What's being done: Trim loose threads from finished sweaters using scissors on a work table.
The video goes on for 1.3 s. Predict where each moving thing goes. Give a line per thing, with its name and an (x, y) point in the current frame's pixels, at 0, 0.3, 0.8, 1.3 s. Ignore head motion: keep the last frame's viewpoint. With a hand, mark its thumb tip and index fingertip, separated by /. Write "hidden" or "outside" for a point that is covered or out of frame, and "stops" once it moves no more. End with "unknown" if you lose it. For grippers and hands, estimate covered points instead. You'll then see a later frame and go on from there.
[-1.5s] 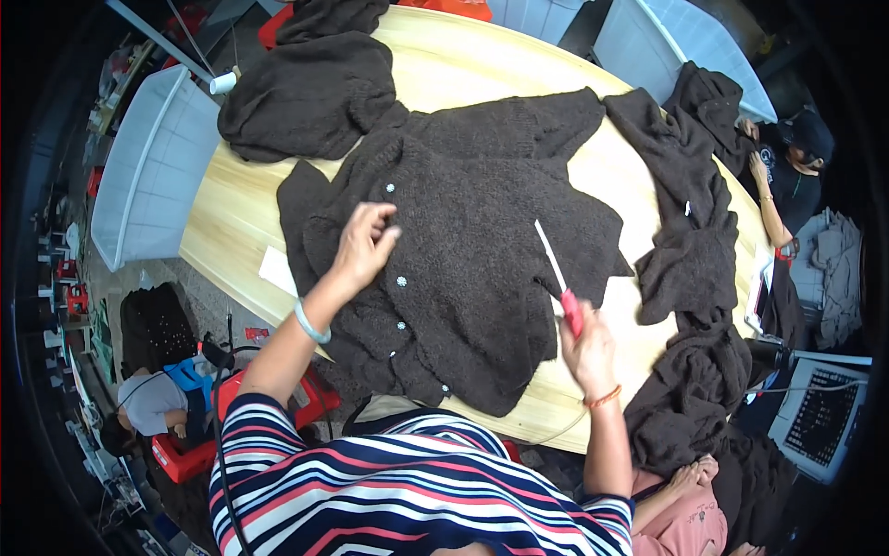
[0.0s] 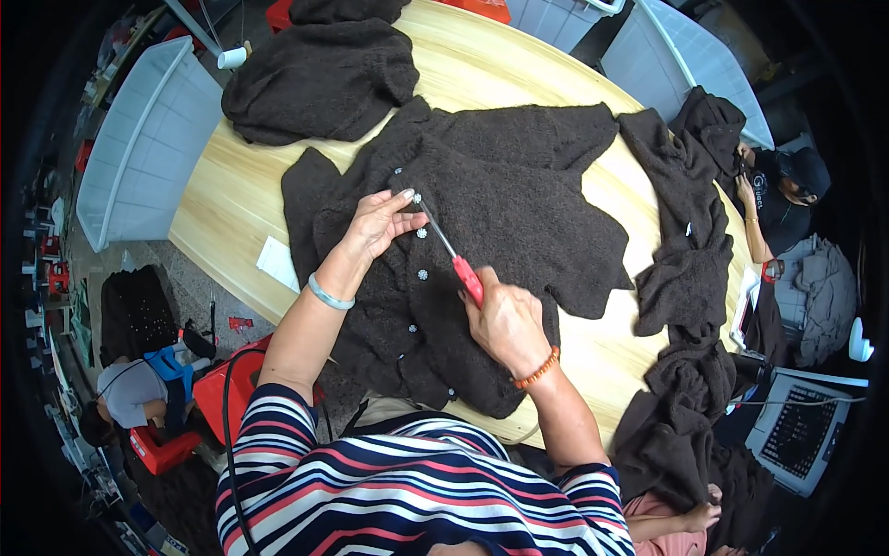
red-handled thread trimming tool: (454, 257) (462, 267) (466, 300) (468, 335)
left hand: (410, 191)/(412, 197) (403, 182)/(410, 189) (409, 219)/(408, 227) (409, 263)/(406, 262)
right hand: (467, 293)/(481, 283) (475, 301)/(488, 294) (484, 335)/(496, 324) (490, 366)/(502, 357)

